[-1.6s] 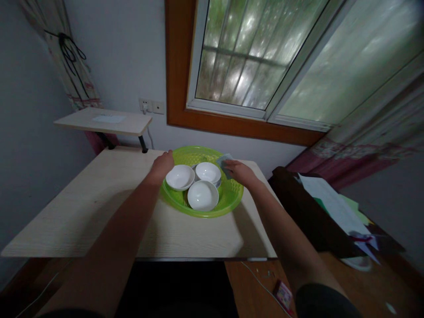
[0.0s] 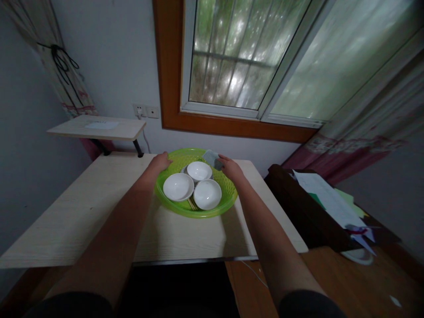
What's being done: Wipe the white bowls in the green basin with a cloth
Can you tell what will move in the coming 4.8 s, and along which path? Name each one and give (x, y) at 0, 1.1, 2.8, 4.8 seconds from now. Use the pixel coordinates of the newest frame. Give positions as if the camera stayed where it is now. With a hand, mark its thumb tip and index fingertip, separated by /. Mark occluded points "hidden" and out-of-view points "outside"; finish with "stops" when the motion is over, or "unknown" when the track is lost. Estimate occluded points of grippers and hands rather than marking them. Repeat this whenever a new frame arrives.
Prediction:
gray-blue cloth: (213, 159) (213, 159) (217, 175) (225, 183)
right hand: (224, 167)/(216, 159) (219, 168)/(215, 159) (223, 179)/(224, 181) (221, 197)/(228, 201)

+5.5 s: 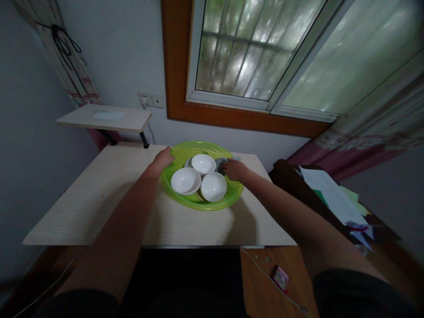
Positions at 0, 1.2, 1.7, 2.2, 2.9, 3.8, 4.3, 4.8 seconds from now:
gray-blue cloth: (222, 165) (228, 186) (225, 163) (225, 161) (224, 158) (227, 157) (228, 157) (247, 176)
right hand: (227, 173)/(221, 175) (231, 194)/(237, 197) (229, 174)/(228, 173) unknown

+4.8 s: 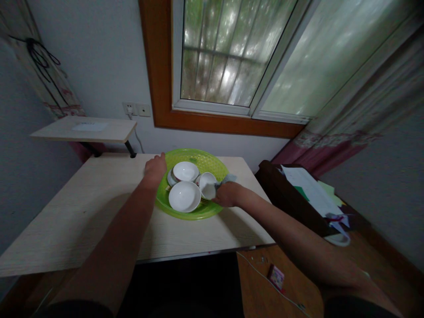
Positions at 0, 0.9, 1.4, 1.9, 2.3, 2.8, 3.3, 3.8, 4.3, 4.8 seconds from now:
gray-blue cloth: (227, 180) (214, 176) (216, 181) stops
white bowl: (207, 185) (207, 185) (206, 184) (207, 181) (204, 173) (185, 163) (185, 168) (187, 173) stops
white bowl: (184, 197) (184, 197) (184, 197) (184, 197) (184, 197) (184, 197) (184, 197) (184, 197) (194, 192) (189, 165)
right hand: (211, 201)/(222, 201) (216, 190)/(218, 189) (205, 176)/(205, 172) (205, 170)/(206, 170) (206, 162)/(207, 164) (196, 163)/(198, 166) (198, 166)/(199, 173) (196, 182)/(204, 189) (200, 185)/(206, 190) (201, 165)/(201, 172)

